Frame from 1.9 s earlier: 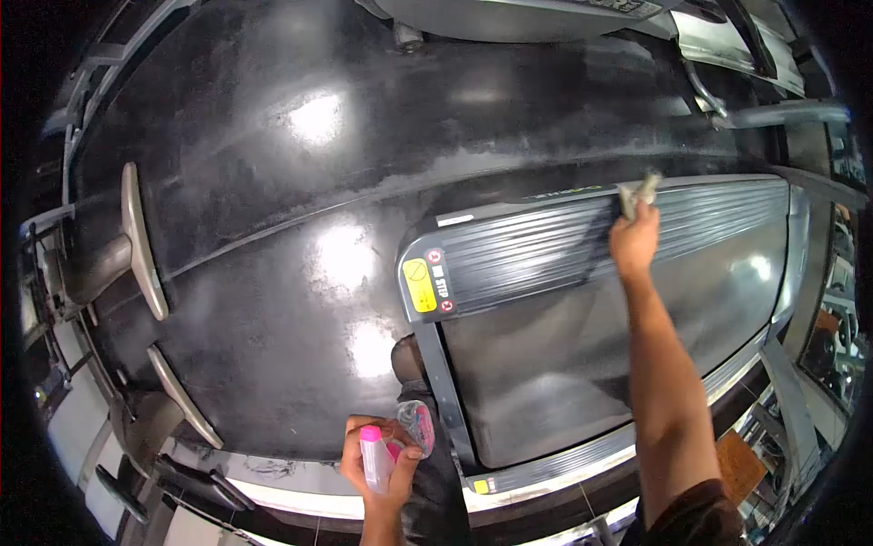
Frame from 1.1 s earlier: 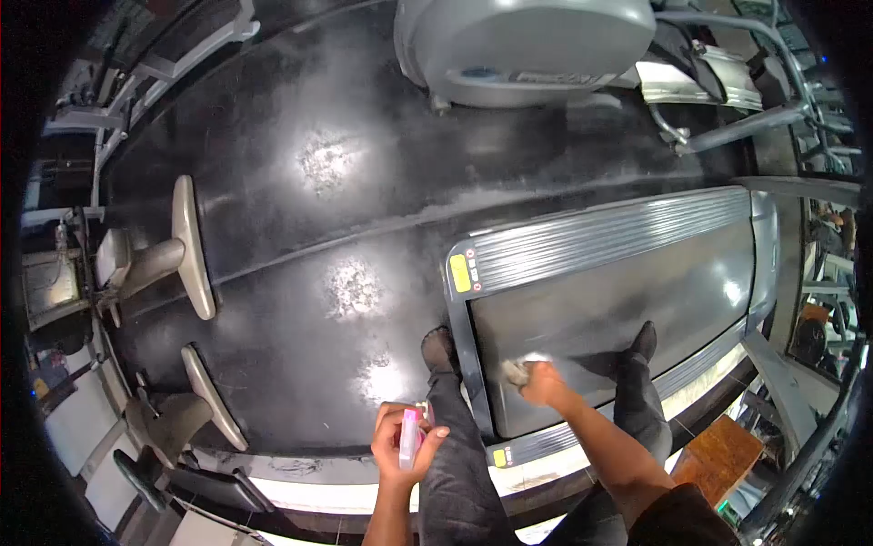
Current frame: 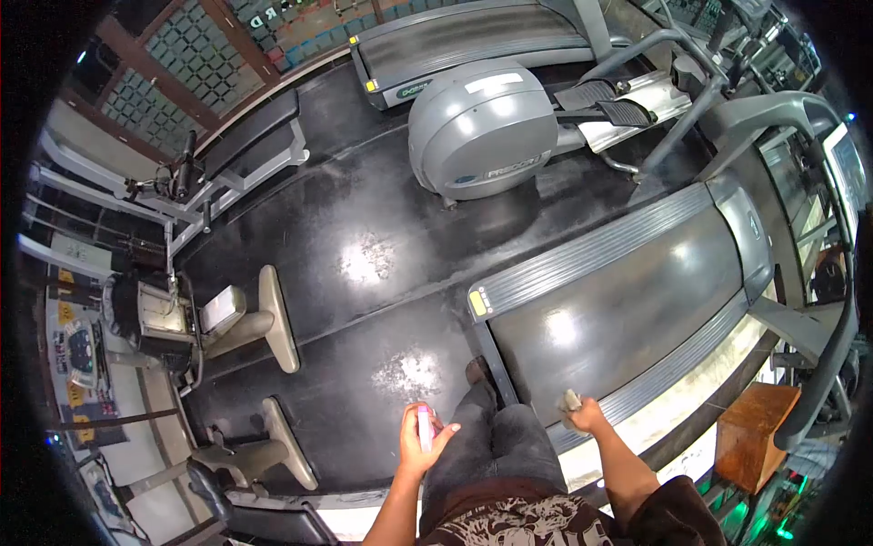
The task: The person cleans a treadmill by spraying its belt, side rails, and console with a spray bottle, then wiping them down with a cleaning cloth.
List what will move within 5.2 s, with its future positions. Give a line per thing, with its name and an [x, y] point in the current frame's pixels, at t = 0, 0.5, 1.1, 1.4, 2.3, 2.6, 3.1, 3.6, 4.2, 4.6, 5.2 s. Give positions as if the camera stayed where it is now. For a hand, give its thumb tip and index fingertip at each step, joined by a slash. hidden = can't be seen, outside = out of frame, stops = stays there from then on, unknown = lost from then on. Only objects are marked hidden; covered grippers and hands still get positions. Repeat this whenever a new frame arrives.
clear spray bottle with pink nozzle: [426, 426] [445, 492] outside outside outside outside outside outside [737, 539] [763, 503] [787, 449]
beige cleaning cloth: [570, 407] [590, 479] [586, 513] outside [696, 545] [698, 531] [700, 537] [720, 514] [730, 489] [747, 480] [796, 447]
left hand: [458, 427]/[433, 416] [477, 491]/[452, 479] outside outside outside outside outside outside [745, 527]/[744, 524] [771, 494]/[768, 488] [793, 443]/[790, 435]
right hand: [565, 413]/[573, 404] [584, 487]/[595, 477] [581, 521]/[589, 508] outside outside/[700, 541] [697, 540]/[699, 529] outside/[700, 533] [715, 523]/[716, 512] [729, 499]/[729, 487] [748, 484]/[744, 478] [798, 461]/[791, 454]

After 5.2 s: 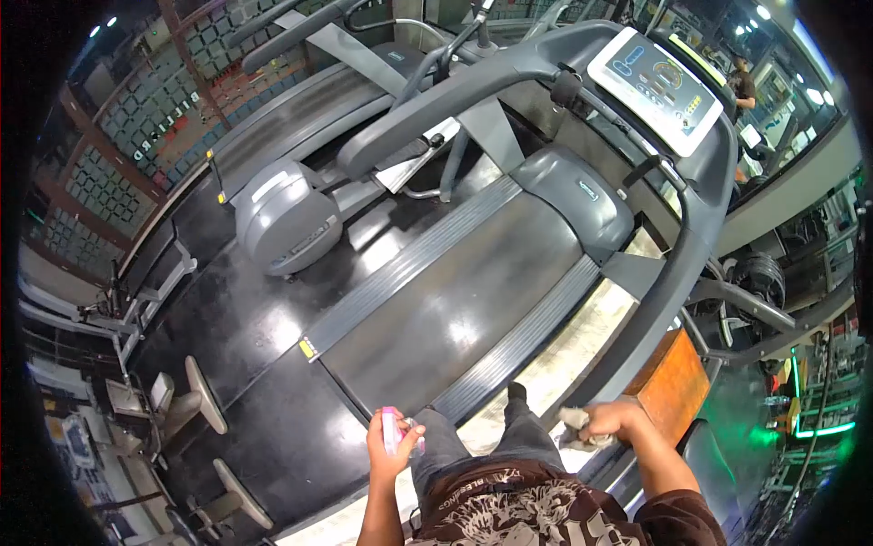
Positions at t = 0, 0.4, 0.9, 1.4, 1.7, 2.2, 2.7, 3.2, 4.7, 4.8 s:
clear spray bottle with pink nozzle: [396, 431] [531, 426] [584, 435] [587, 436] [608, 427] [614, 436] [611, 458] [591, 472] [651, 425] [654, 420]
beige cleaning cloth: [577, 425] [660, 335] [667, 312] [609, 370] [645, 345] [636, 346] [640, 347] [582, 430] [627, 377] [650, 353]
left hand: [422, 427]/[399, 417] [557, 425]/[540, 415] [605, 428]/[589, 425] [606, 428]/[592, 424] [625, 415]/[612, 414] [627, 421]/[613, 423] [627, 442]/[611, 446] [609, 458]/[592, 462] [658, 408]/[648, 416] [663, 402]/[653, 410]
right hand: [581, 441]/[576, 432] [664, 345]/[661, 328] [672, 321]/[676, 301] [617, 374]/[613, 368] [652, 349]/[648, 340] [644, 346]/[641, 336] [642, 364]/[638, 348] [588, 432]/[577, 429] [643, 377]/[636, 382] [664, 347]/[656, 355]

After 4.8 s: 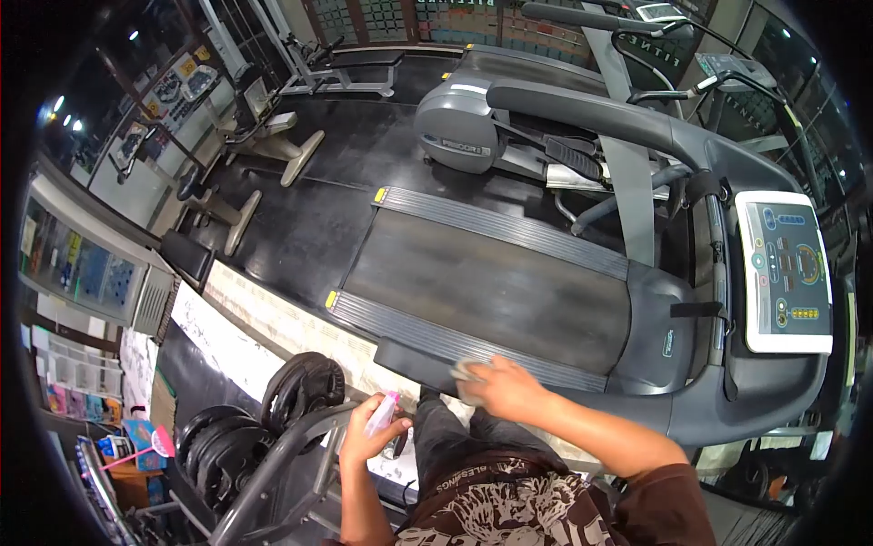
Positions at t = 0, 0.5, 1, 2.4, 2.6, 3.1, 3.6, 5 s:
clear spray bottle with pink nozzle: [383, 418] [383, 444] [375, 453] [368, 452] [366, 452] [371, 457] [372, 448] [363, 449]
beige cleaning cloth: [467, 377] [378, 351] [462, 405] [381, 376] [427, 408] [353, 361] [424, 402] [445, 372]
left hand: [411, 425]/[398, 414] [410, 445]/[395, 437] [396, 451]/[384, 445] [390, 449]/[378, 442] [387, 449]/[376, 443] [393, 455]/[383, 448] [393, 445]/[383, 438] [380, 448]/[373, 440]
right hand: [484, 397]/[469, 392] [391, 371]/[374, 357] [494, 416]/[476, 407] [388, 390]/[393, 383] [459, 422]/[452, 413] [368, 366]/[356, 355] [444, 422]/[446, 414] [459, 387]/[445, 364]

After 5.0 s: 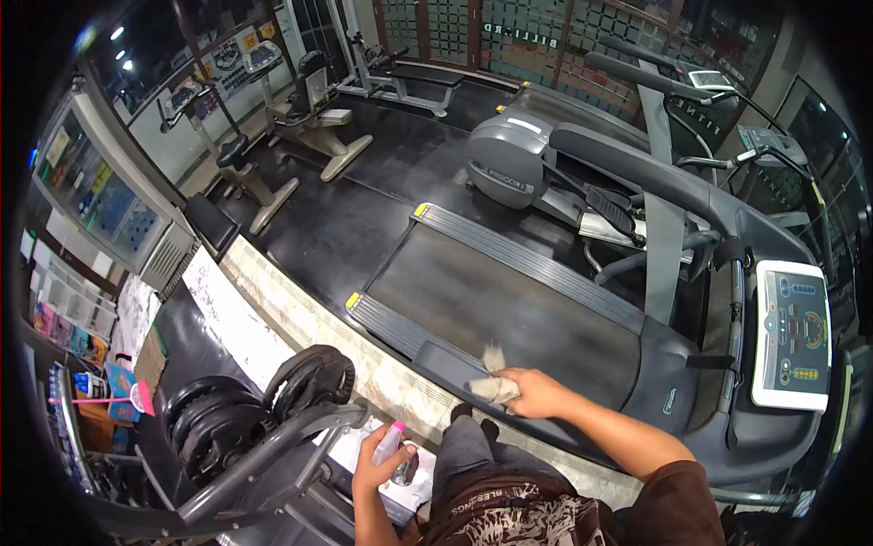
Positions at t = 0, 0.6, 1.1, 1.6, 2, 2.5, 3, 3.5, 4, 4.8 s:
clear spray bottle with pink nozzle: [393, 448] [364, 407] [362, 392] [367, 392] [358, 394] [382, 396] [409, 418] [416, 432] [436, 443] [445, 462]
beige cleaning cloth: [494, 382] [421, 339] [502, 365] [469, 355] [478, 354] [507, 372] [552, 387] [455, 345] [559, 399] [574, 423]
left hand: [413, 449]/[405, 440] [384, 408]/[375, 401] [382, 393]/[375, 385] [387, 392]/[380, 384] [378, 396]/[372, 386] [404, 398]/[396, 388] [429, 417]/[421, 408] [441, 434]/[429, 426] [459, 442]/[449, 436] [468, 461]/[457, 454]
right hand: [505, 399]/[494, 374] [414, 345]/[419, 339] [490, 360]/[498, 365] [468, 353]/[484, 366] [468, 350]/[484, 359] [501, 367]/[513, 381] [547, 386]/[558, 397] [457, 353]/[466, 355] [541, 408]/[540, 396] [551, 457]/[552, 448]

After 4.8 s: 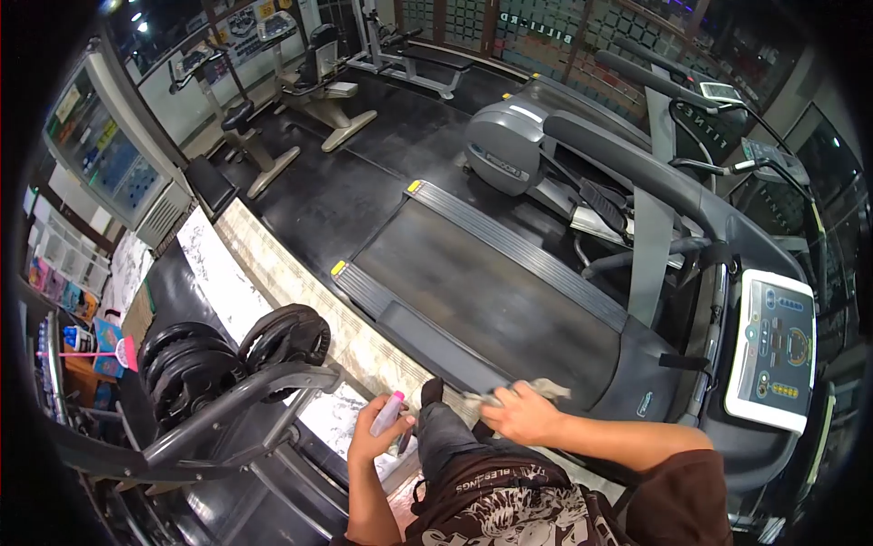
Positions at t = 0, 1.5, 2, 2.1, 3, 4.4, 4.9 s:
clear spray bottle with pink nozzle: [390, 418] [474, 449] [483, 458] [484, 457] [421, 434] [480, 459] [555, 471]
beige cleaning cloth: [525, 396] [640, 439] [558, 406] [591, 414] [516, 370] [585, 433] [667, 469]
left hand: [413, 420]/[404, 412] [496, 451]/[484, 442] [506, 459]/[496, 450] [507, 460]/[496, 451] [443, 433]/[433, 425] [505, 461]/[495, 452] [572, 478]/[567, 466]
right hand: [498, 428]/[501, 420] [606, 458]/[614, 451] [556, 419]/[557, 405] [594, 429]/[591, 414] [504, 373]/[505, 369] [557, 468]/[561, 464] [660, 496]/[661, 483]

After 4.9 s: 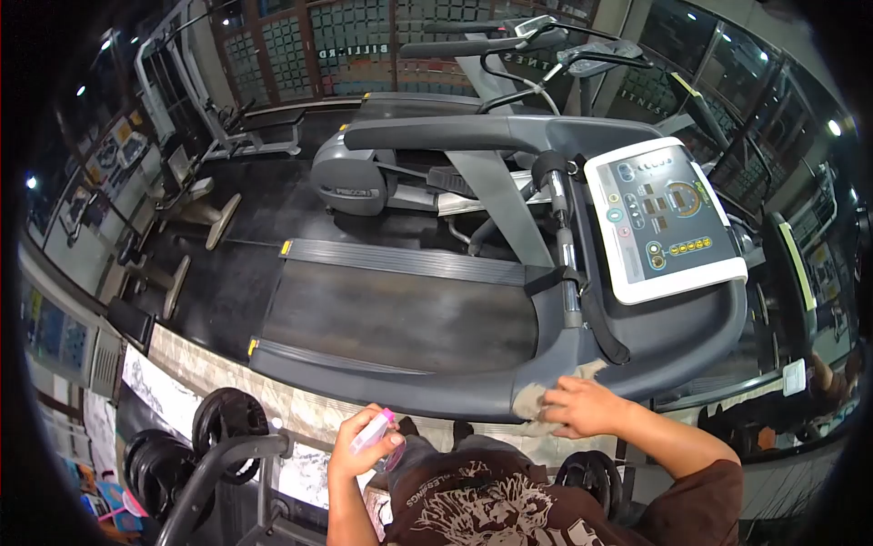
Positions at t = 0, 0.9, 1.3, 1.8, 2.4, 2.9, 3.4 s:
clear spray bottle with pink nozzle: [377, 435] [441, 427] [463, 421] [458, 427] [469, 435] [464, 419] [474, 406]
beige cleaning cloth: [543, 397] [553, 334] [557, 387] [731, 317] [537, 404] [593, 390] [572, 336]
left hand: [400, 438]/[392, 428] [465, 431]/[454, 421] [488, 427]/[477, 417] [480, 431]/[472, 422] [486, 442]/[472, 423] [483, 433]/[463, 406] [498, 412]/[480, 355]
right hand: [556, 428]/[543, 414] [564, 347]/[560, 336] [567, 415]/[547, 400] [740, 341]/[736, 321] [520, 434]/[515, 426] [605, 414]/[595, 409] [587, 336]/[571, 318]

